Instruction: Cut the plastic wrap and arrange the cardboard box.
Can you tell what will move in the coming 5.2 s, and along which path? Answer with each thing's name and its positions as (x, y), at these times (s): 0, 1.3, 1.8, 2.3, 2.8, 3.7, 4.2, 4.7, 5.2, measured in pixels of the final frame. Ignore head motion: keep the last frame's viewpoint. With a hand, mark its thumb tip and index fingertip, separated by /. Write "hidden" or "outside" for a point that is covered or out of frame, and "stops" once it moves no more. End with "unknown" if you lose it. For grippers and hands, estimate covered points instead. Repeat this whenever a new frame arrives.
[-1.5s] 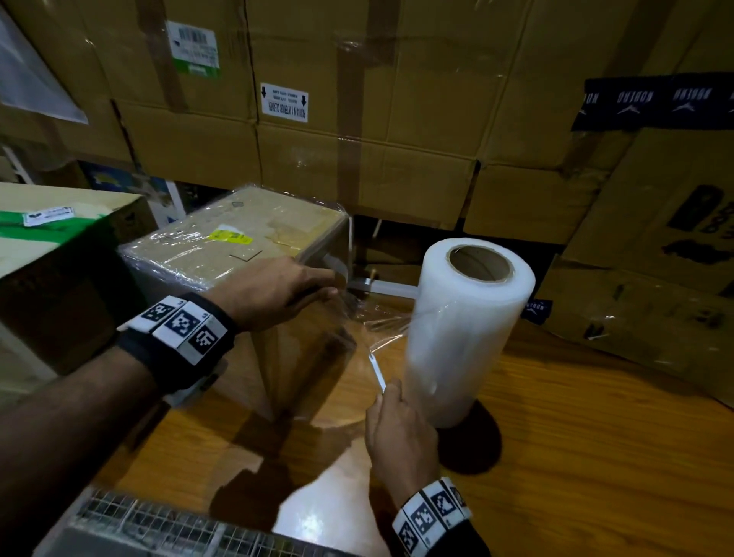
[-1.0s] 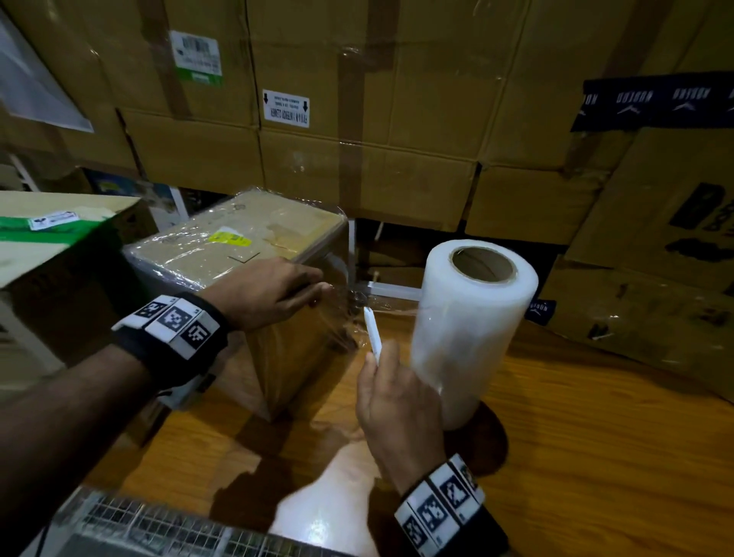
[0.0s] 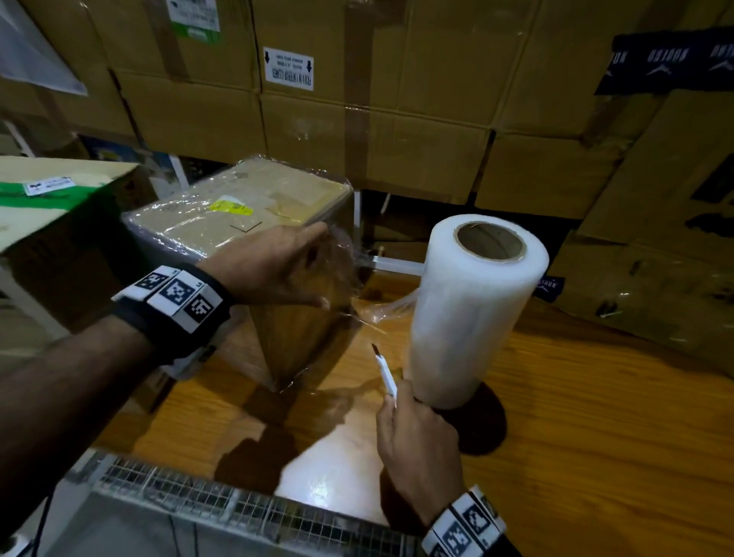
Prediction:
white utility knife: (388, 379) (360, 347) (356, 365) (372, 399) (350, 364) (363, 405) (370, 423) (352, 391) (364, 409)
left hand: (326, 304)/(328, 253) (301, 280)/(305, 275) (299, 281)/(304, 277) (298, 277)/(302, 273) (296, 291)/(303, 271) (287, 287)/(303, 268) (295, 285)/(303, 272) (302, 285)/(305, 282) (294, 283)/(304, 282)
right hand: (384, 393)/(387, 393) (357, 365)/(361, 366) (351, 382)/(360, 377) (369, 409)/(376, 406) (346, 379)/(354, 378) (368, 424)/(371, 416) (371, 436)/(380, 431) (348, 407)/(360, 402) (366, 426)/(372, 416)

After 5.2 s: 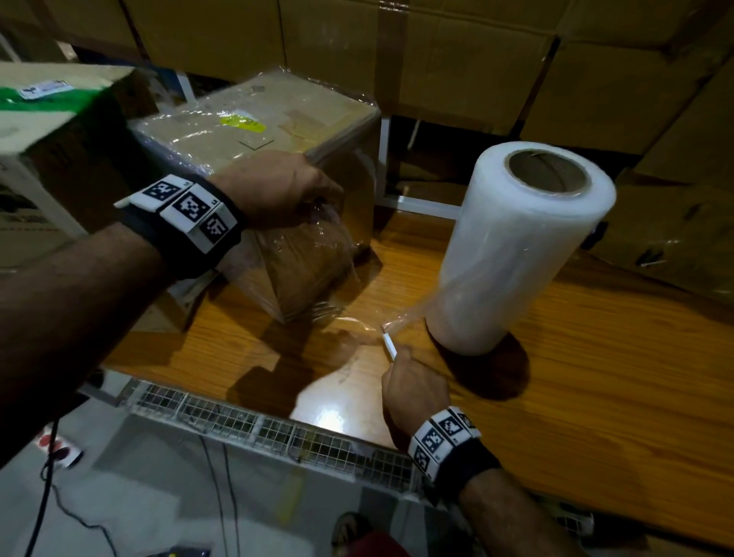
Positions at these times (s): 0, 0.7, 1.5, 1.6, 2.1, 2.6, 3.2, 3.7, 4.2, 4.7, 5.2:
plastic-wrapped cardboard box: (272, 186) (272, 186) (285, 187) (289, 190) (341, 196) (348, 194) (349, 195) (339, 184) stops
roll of plastic wrap: (514, 247) (514, 247) (509, 251) (530, 249) (638, 261) (642, 261) (638, 265) (648, 264) stops
white utility knife: (391, 348) (480, 401) (518, 414) (518, 414) (518, 414) (518, 414) (518, 414) (518, 414) (493, 398) (445, 321) (438, 343)
left hand: (326, 213)/(336, 213) (339, 209)/(342, 193) (304, 243)/(302, 152) (302, 244)/(302, 153) (350, 236)/(363, 148) (344, 233)/(362, 149) (344, 238)/(363, 148) (423, 317)/(426, 280) (397, 287)/(388, 282) (397, 299)/(395, 291) (391, 293)/(393, 291)
right hand: (393, 364)/(399, 354) (489, 413)/(489, 399) (519, 268)/(546, 214) (547, 266)/(577, 213) (674, 262)/(700, 226) (686, 273)/(687, 228) (661, 280)/(719, 233) (577, 398)/(552, 366) (499, 406)/(504, 413) (445, 346)/(447, 347) (438, 366)/(450, 345)

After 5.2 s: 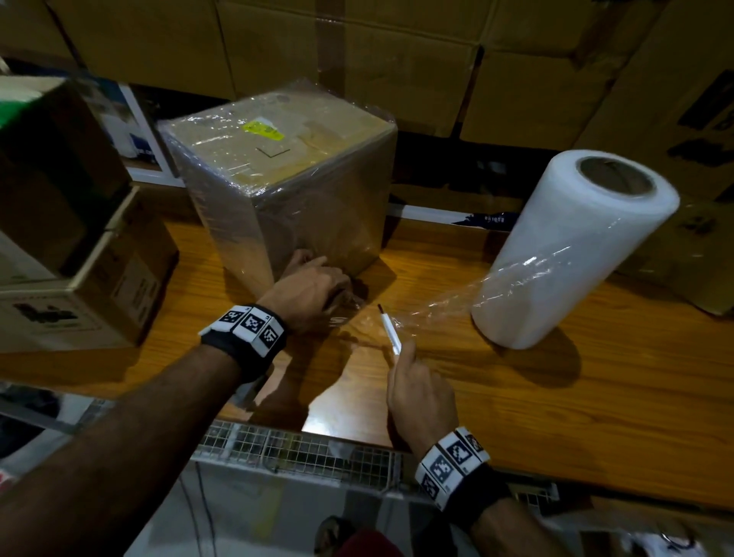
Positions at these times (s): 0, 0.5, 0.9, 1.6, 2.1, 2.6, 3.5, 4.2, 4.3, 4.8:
roll of plastic wrap: (570, 247) (570, 247) (570, 247) (570, 247) (570, 247) (570, 247) (570, 247) (545, 251) (547, 249) (575, 241)
white utility knife: (392, 335) (395, 342) (394, 360) (388, 336) (393, 361) (403, 350) (477, 391) (483, 408) stops
left hand: (345, 291)/(348, 289) (355, 301)/(352, 298) (347, 304)/(346, 303) (349, 313)/(351, 308) (351, 308)/(351, 312) (347, 310)/(341, 309) (351, 321)/(352, 301) (297, 258)/(279, 156) (281, 249)/(276, 157) unknown
right hand: (393, 357)/(405, 337) (395, 365)/(405, 352) (398, 385)/(404, 374) (387, 361)/(398, 352) (395, 387)/(403, 370) (407, 376)/(414, 372) (496, 404)/(493, 392) (548, 256)/(577, 202) (560, 251)/(579, 204) unknown

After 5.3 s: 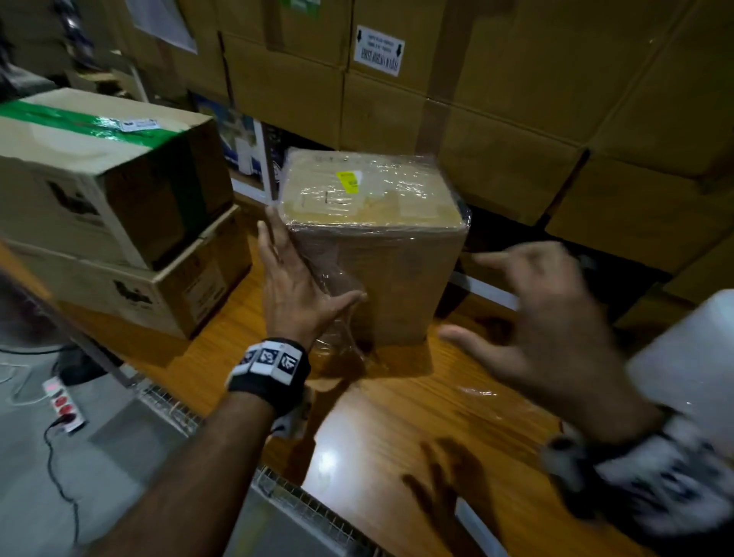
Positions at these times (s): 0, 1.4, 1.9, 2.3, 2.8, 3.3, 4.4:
plastic-wrapped cardboard box: (369, 243) (390, 271) (432, 318) (421, 328) (418, 330) (418, 330) (416, 337)
left hand: (365, 296)/(269, 211) (331, 277)/(296, 222) (382, 305)/(362, 245) (363, 348)/(305, 283) (330, 399)/(319, 385) (317, 403)/(320, 406) (319, 369)/(315, 349)
right hand: (444, 338)/(479, 268) (473, 328)/(497, 318) (501, 403)/(525, 383) (457, 400)/(484, 402) (481, 441)/(492, 426) (492, 478)/(489, 471) (492, 420)/(511, 395)

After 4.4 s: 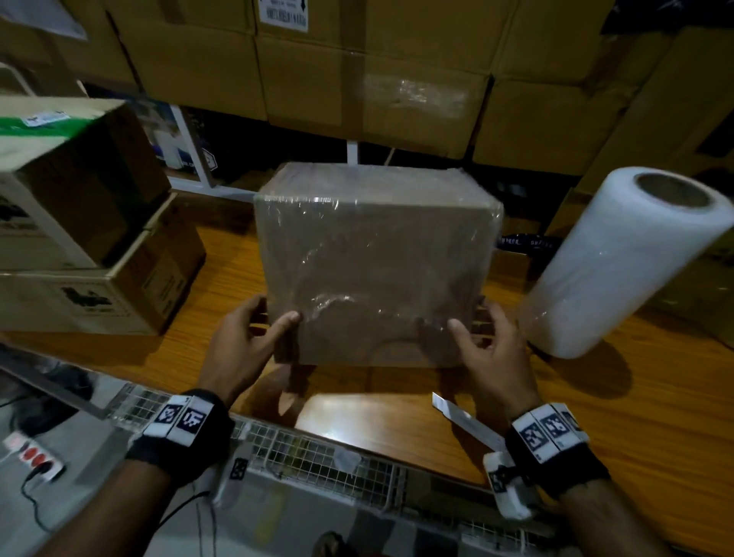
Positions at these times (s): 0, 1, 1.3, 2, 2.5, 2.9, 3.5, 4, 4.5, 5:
plastic-wrapped cardboard box: (376, 266) (360, 267) (360, 265) (357, 265) (358, 260) (359, 259) (357, 251) (361, 251) (363, 250) (368, 248)
left hand: (295, 314)/(288, 301) (318, 326)/(276, 217) (317, 324)/(274, 213) (320, 322)/(278, 216) (319, 314)/(277, 213) (313, 327)/(250, 219) (302, 300)/(274, 187) (281, 354)/(308, 298) (317, 330)/(340, 277) (340, 291)/(355, 248)
right hand: (454, 321)/(466, 297) (373, 287)/(374, 222) (397, 361)/(376, 304) (425, 271)/(443, 214) (408, 285)/(417, 232) (345, 267)/(346, 212) (419, 375)/(414, 271) (438, 362)/(422, 273) (442, 357)/(426, 275) (437, 356)/(425, 275)

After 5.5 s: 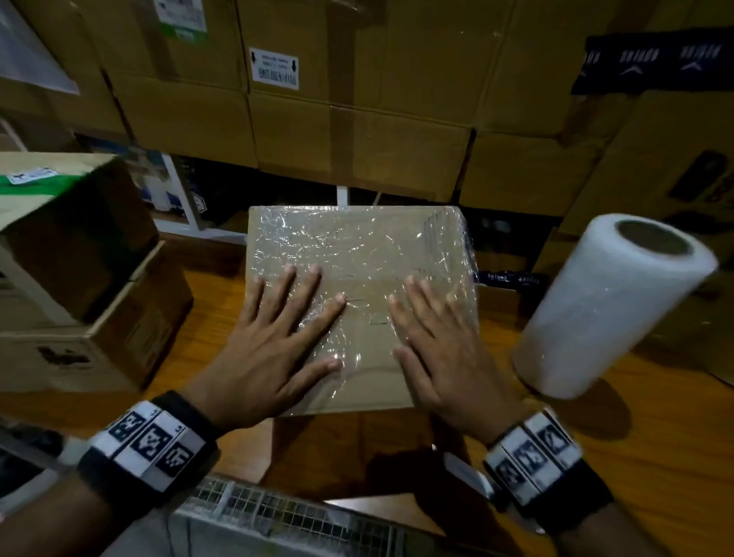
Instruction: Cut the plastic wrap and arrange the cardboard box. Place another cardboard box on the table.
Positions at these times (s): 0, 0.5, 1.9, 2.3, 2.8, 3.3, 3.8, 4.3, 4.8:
plastic-wrapped cardboard box: (360, 308) (361, 329) (319, 332) (303, 348) (286, 275) (261, 248) stops
left hand: (334, 363)/(338, 296) (286, 334)/(257, 283) (239, 423)/(205, 342) (219, 410)/(201, 307) (208, 322)/(207, 247) (190, 254)/(186, 209) (199, 258)/(170, 213) outside outside
right hand: (397, 349)/(394, 298) (435, 386)/(452, 352) (368, 431)/(427, 330) (358, 440)/(382, 332) (324, 337)/(342, 259) (277, 280)/(298, 222) (280, 274)/(300, 216) (94, 282)/(91, 224) (5, 287)/outside

